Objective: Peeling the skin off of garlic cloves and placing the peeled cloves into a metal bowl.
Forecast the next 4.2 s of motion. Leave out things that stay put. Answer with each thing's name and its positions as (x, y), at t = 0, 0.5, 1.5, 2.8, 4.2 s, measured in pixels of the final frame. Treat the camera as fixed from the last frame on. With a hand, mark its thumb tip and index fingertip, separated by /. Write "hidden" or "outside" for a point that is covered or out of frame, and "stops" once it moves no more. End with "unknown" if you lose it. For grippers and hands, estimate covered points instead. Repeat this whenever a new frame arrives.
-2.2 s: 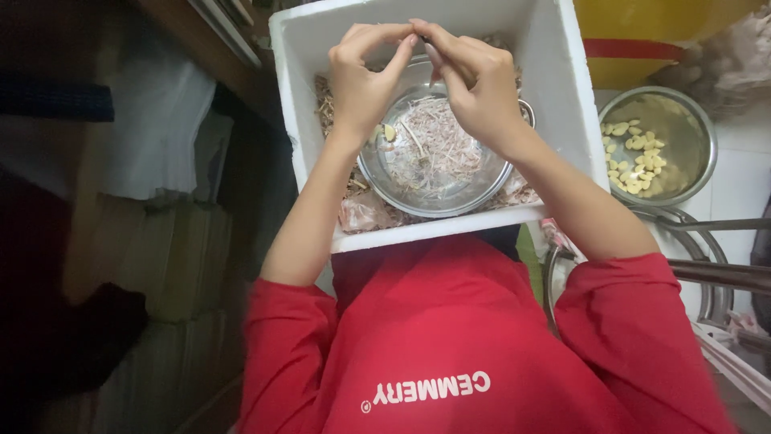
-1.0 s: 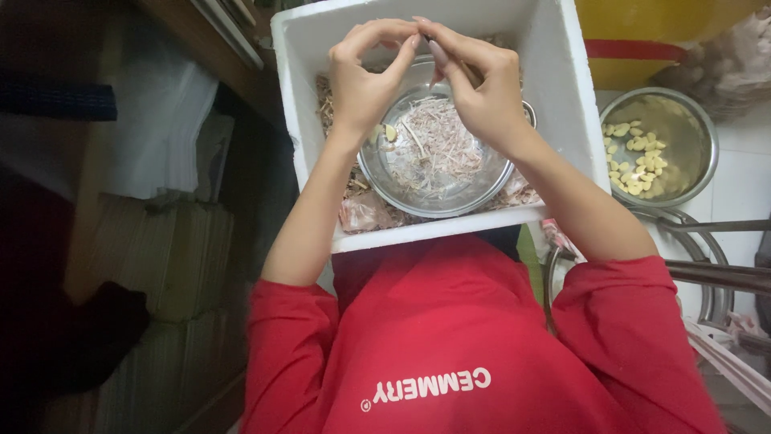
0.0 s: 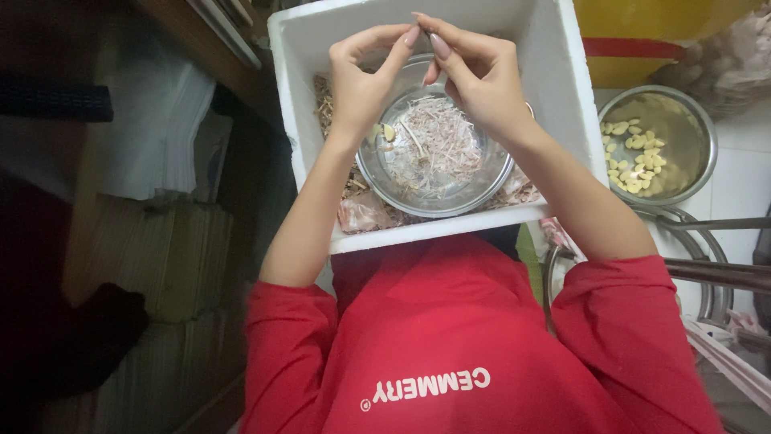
small dark knife: (428, 35) (434, 33) (429, 37) (457, 8) (433, 27)
right hand: (436, 47)/(421, 19) (441, 44)/(426, 15) (435, 50)/(421, 21) (459, 28)/outside (439, 45)/(428, 8)

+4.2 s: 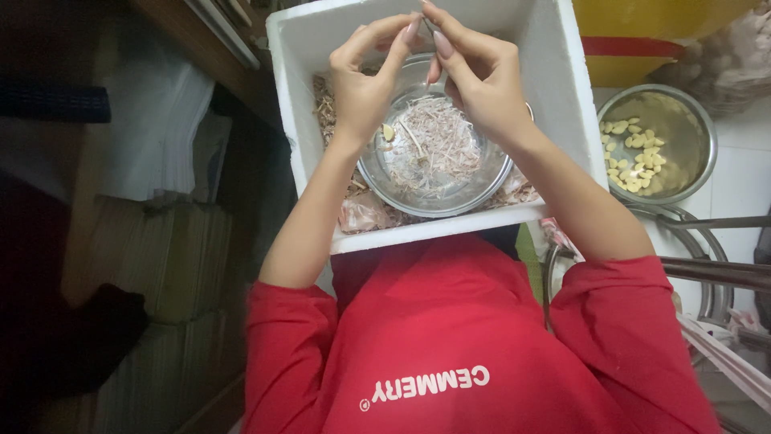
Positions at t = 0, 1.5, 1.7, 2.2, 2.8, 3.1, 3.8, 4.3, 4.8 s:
small dark knife: (431, 27) (433, 27) (433, 28) (430, 29) (431, 29) (430, 40) (428, 46) stops
garlic clove: (416, 20) (417, 15) (417, 15) (410, 16) (408, 27) (411, 33) (413, 38) stops
left hand: (416, 37)/(416, 20) (416, 37)/(417, 20) (416, 40)/(420, 22) (407, 40)/(403, 1) (404, 42)/(407, 24) (408, 48)/(409, 28) (409, 53)/(412, 34) stops
right hand: (438, 45)/(426, 7) (439, 45)/(425, 9) (439, 44)/(427, 9) (435, 50)/(425, 17) (438, 51)/(430, 9) (433, 65)/(428, 13) (432, 69)/(421, 21) (443, 82)/(417, 29) (442, 80)/(415, 29)

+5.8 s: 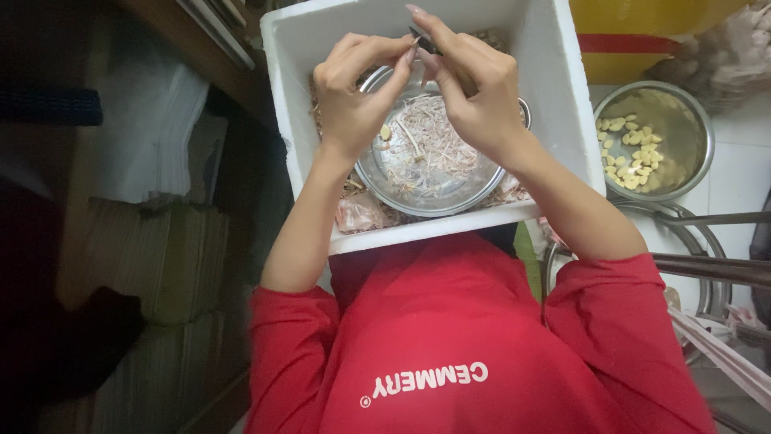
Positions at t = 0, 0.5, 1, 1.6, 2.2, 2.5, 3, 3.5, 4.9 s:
small dark knife: (425, 42) (438, 27) (419, 43) (418, 45) (418, 39) (414, 49) (419, 46) hidden hidden
garlic clove: (413, 42) (404, 36) (403, 36) (402, 38) (401, 25) (401, 34) (399, 34) (404, 29) (408, 32)
left hand: (410, 57)/(412, 41) (401, 51)/(403, 34) (401, 50)/(402, 33) (400, 50)/(401, 34) (399, 39)/(405, 19) (397, 38)/(402, 23) (397, 34)/(395, 18) (395, 37)/(398, 23) (401, 41)/(402, 26)
right hand: (423, 60)/(416, 12) (436, 46)/outside (428, 70)/(408, 21) (427, 65)/(407, 24) (428, 58)/(409, 25) (425, 64)/(406, 35) (425, 63)/(407, 32) (419, 70)/(410, 14) (417, 68)/(408, 14)

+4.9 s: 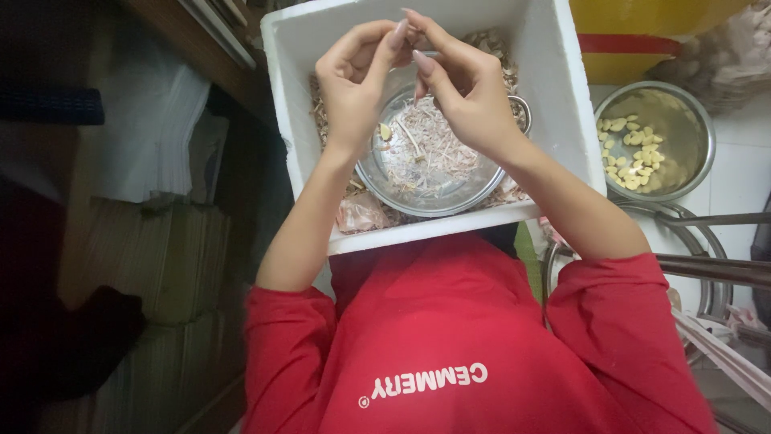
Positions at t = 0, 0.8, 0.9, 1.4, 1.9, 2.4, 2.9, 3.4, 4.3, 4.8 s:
small dark knife: hidden hidden hidden hidden hidden hidden hidden (412, 41) (420, 38) (436, 17)
left hand: (401, 41)/(403, 26) (395, 38)/(396, 22) (392, 38)/(393, 21) (386, 35)/(396, 20) (390, 38)/(396, 26) (392, 39)/(397, 28) (401, 42)/(403, 30) (404, 42)/(404, 34) (399, 39)/(403, 35) (396, 36)/(400, 37)
right hand: (418, 67)/(408, 14) (417, 65)/(405, 16) (417, 65)/(405, 17) (419, 61)/(408, 14) (417, 63)/(405, 17) (416, 64)/(403, 19) (417, 62)/(407, 19) (418, 62)/(407, 23) (426, 60)/(415, 11) (442, 41)/outside

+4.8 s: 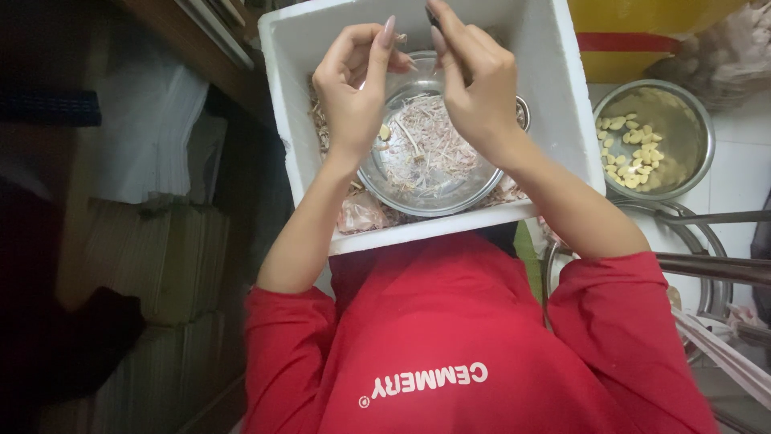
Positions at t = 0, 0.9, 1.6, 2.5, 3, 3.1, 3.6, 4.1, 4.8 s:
small dark knife: (432, 17) (405, 45) (414, 34) (410, 39) (413, 48) (413, 48) (410, 50) (417, 37) (418, 34)
left hand: (392, 36)/(396, 37) (390, 36)/(395, 34) (403, 44)/(394, 19) (404, 47)/(401, 26) (399, 50)/(400, 34) (401, 52)/(400, 33) (398, 55)/(399, 35) (397, 50)/(399, 33) (401, 49)/(409, 32)
right hand: (439, 41)/outside (417, 65)/(397, 28) (424, 50)/(403, 21) (426, 57)/(405, 21) (431, 68)/(403, 30) (434, 68)/(402, 30) (437, 72)/(404, 33) (435, 59)/(410, 20) (431, 51)/(410, 20)

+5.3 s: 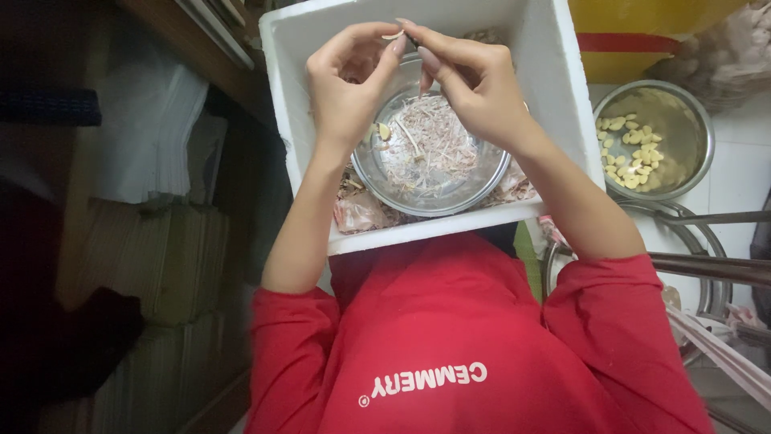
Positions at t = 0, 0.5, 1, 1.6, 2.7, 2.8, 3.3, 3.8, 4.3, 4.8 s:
small dark knife: (412, 41) (411, 41) (412, 41) (411, 41) (425, 46) (427, 48) (422, 45) stops
garlic clove: (395, 36) (403, 32) (403, 33) (402, 32) (411, 35) (412, 39) (409, 35) stops
left hand: (401, 47)/(399, 29) (400, 47)/(401, 28) (402, 48)/(401, 27) (399, 47)/(400, 29) (406, 49)/(406, 20) (406, 50)/(409, 28) (402, 49)/(403, 28) (397, 46)/(396, 30) (400, 48)/(392, 10) (404, 51)/(406, 28)
right hand: (427, 63)/(406, 29) (425, 59)/(407, 30) (423, 59)/(406, 32) (425, 59)/(405, 33) (438, 52)/(413, 33) (438, 50)/(413, 37) (432, 56)/(410, 36) stops

